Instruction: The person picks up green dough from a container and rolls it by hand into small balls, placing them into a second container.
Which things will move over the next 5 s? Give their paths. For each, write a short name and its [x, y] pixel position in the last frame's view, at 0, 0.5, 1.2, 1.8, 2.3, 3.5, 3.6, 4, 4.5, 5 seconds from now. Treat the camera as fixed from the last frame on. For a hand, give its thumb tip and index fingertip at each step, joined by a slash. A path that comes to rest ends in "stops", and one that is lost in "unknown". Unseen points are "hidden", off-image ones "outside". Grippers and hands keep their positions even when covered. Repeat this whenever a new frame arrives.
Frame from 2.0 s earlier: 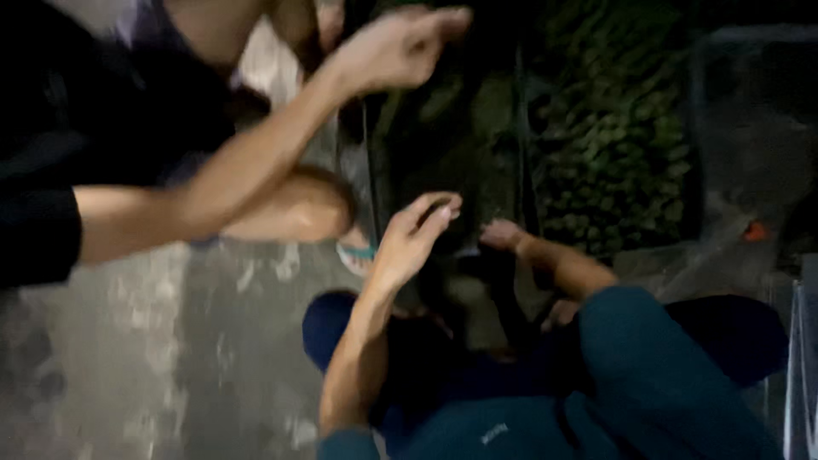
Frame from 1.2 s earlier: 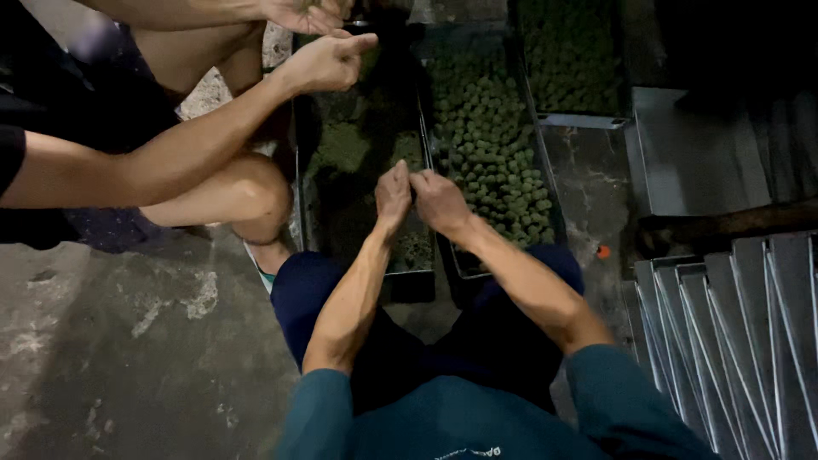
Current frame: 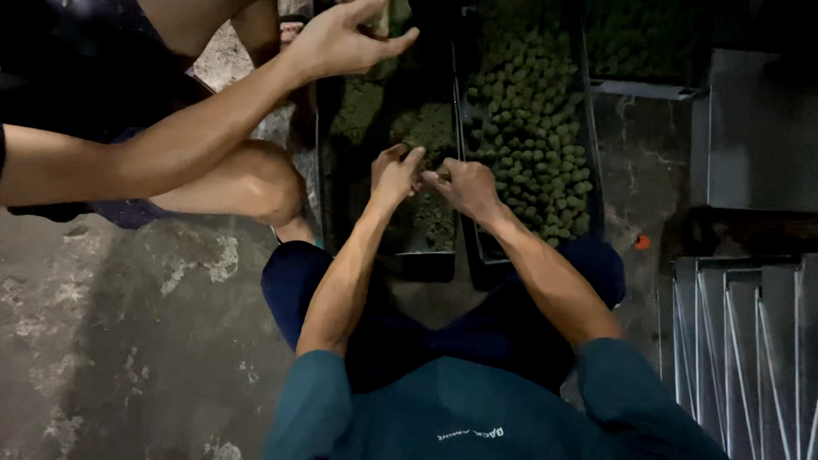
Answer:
small green dough ball: [442, 172] [435, 157] [446, 134] [457, 143] [491, 126] [504, 119] [505, 115] [487, 113] [473, 144] [460, 160]
small green dough ball: hidden hidden [377, 143] [390, 142] [400, 145] [406, 135] [407, 144] [416, 184] [399, 162] [363, 135]
left hand: [422, 151]/[417, 166] [399, 138]/[400, 154] [362, 108]/[380, 124] [381, 114]/[395, 132] [391, 118]/[408, 127] [395, 97]/[412, 111] [402, 110]/[416, 128] [417, 155]/[427, 172] [394, 134]/[405, 144] [341, 116]/[357, 117]
right hand: [435, 181]/[450, 179] [428, 156]/[429, 155] [460, 103]/[440, 115] [467, 112]/[455, 131] [507, 112]/[488, 116] [520, 100]/[502, 99] [529, 95]/[500, 100] [512, 84]/[491, 101] [481, 110]/[472, 130] [462, 126]/[462, 163]

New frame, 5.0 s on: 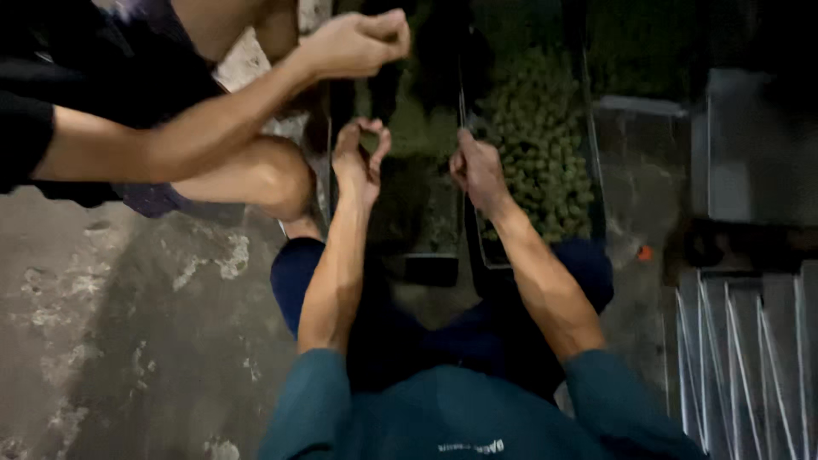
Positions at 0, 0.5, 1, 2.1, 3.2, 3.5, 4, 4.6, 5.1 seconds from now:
small green dough ball: [460, 165] [467, 161] [482, 166] [494, 149] [506, 151] [495, 166] [506, 188] [538, 198] hidden
left hand: [348, 123]/[363, 124] [382, 127]/[395, 141] [375, 120]/[388, 149] [365, 114]/[381, 132] [341, 113]/[364, 122] [372, 115]/[383, 144] [384, 134]/[395, 160] [453, 166]/[447, 143] [382, 196]/[373, 175]
right hand: [463, 133]/[462, 168] [475, 133]/[469, 156] [491, 135]/[480, 150] [508, 123]/[491, 136] [519, 128]/[506, 129] [508, 128]/[502, 159] [519, 160]/[513, 185] [524, 197]/[528, 185] [414, 218]/[416, 203]

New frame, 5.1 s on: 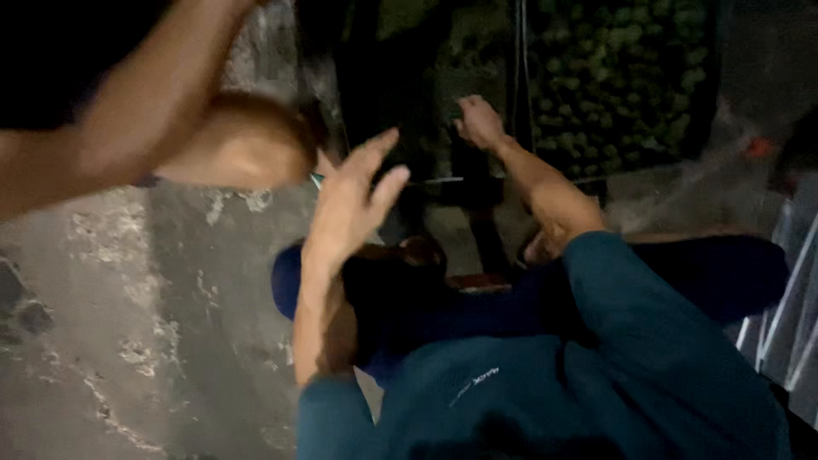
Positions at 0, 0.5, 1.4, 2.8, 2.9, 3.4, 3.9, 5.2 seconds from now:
left hand: [408, 172]/[394, 132] [419, 181]/[411, 143] [373, 135]/[381, 103] [443, 76]/[458, 80] [453, 69]/[457, 80] [454, 52]/[470, 83] [449, 45]/[465, 76] [425, 15]/[447, 21]
right hand: [459, 122]/[462, 99] [429, 183]/[412, 160] [466, 166]/[465, 145] [462, 101]/[469, 89] [456, 105]/[467, 81] [467, 116]/[462, 96] [498, 79]/[487, 75] [513, 47]/[506, 52]

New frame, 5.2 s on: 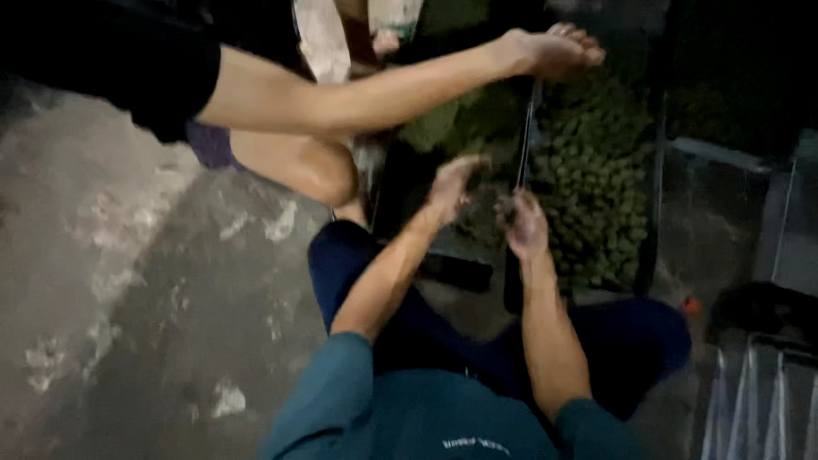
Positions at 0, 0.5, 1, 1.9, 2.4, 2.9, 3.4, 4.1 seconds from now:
small green dough ball: [506, 207] [505, 218] [514, 235] [538, 223] [536, 226] [530, 229] [524, 238] [530, 238]
small green dough ball: [476, 176] [484, 190] [479, 186] [472, 179] [477, 189] [479, 196] [484, 207] [473, 193]
left hand: [475, 153]/[486, 161] [480, 166]/[488, 174] [485, 164]/[486, 183] [466, 157]/[476, 176] [473, 165]/[485, 182] [477, 170]/[489, 182] [482, 181]/[491, 192] [470, 165]/[479, 183]
right hand: [524, 189]/[518, 191] [526, 203]/[516, 202] [529, 210]/[522, 226] [557, 205]/[539, 213] [545, 213]/[532, 220] [542, 214]/[530, 214] [540, 221]/[531, 225] [543, 221]/[527, 229]

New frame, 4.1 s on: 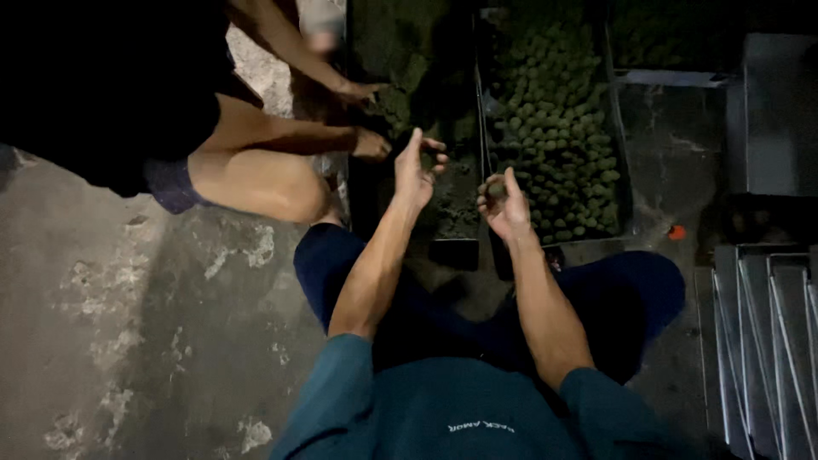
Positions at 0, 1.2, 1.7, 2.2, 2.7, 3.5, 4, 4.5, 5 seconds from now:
small green dough ball: [496, 190] [556, 198] [502, 195] [546, 195] hidden hidden hidden hidden hidden
small green dough ball: [428, 158] [468, 183] [456, 185] [494, 180] hidden hidden hidden hidden hidden
left hand: [418, 130]/[431, 146] [462, 163]/[475, 171] [446, 165]/[453, 170] [502, 189]/[497, 179] [456, 248]/[463, 264] [446, 180]/[449, 197] [419, 216]/[407, 200] [420, 244]/[413, 220] [418, 222]/[406, 207]
right hand: [504, 170]/[491, 182] [568, 184]/[552, 186] [507, 179]/[503, 177] [563, 176]/[554, 177] [472, 165]/[471, 178] [462, 169]/[457, 181] [426, 186]/[432, 182] [434, 184]/[429, 178] [440, 212]/[435, 202]

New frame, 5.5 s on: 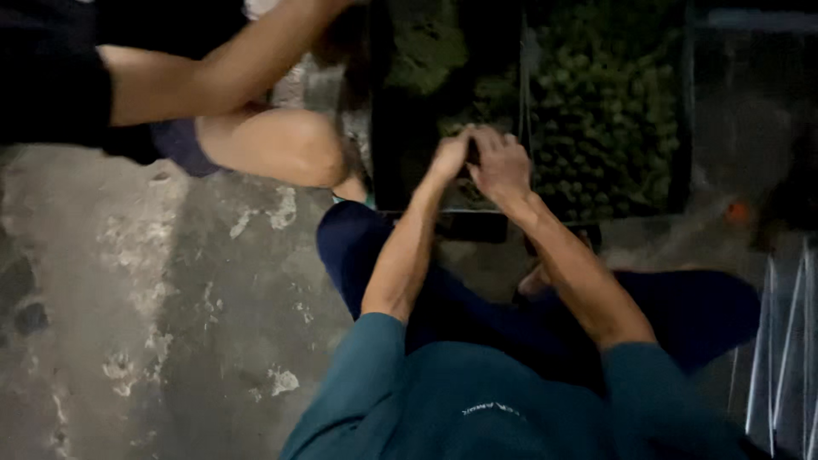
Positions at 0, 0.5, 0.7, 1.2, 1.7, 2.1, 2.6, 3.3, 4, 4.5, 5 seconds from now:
lump of green dough: hidden hidden hidden hidden hidden hidden hidden [485, 116] [485, 137] [506, 134] [490, 136]
left hand: [469, 121]/[474, 138] [455, 128]/[452, 153] [467, 141]/[455, 158] [472, 149]/[467, 143] [471, 140]/[460, 141] [474, 140]/[458, 137] [459, 135]/[449, 134] [457, 113]/[459, 128] [462, 140]/[462, 136] [474, 128]/[480, 132] [465, 130]/[470, 136]
right hand: [473, 166]/[475, 131] [477, 155]/[493, 132] [484, 150]/[510, 136] [485, 147]/[493, 138] [483, 141]/[507, 124] [479, 146]/[492, 142] [493, 133]/[505, 145] [481, 125]/[487, 116] [483, 137]/[489, 131] [518, 114]/[515, 115] [493, 119]/[492, 125]

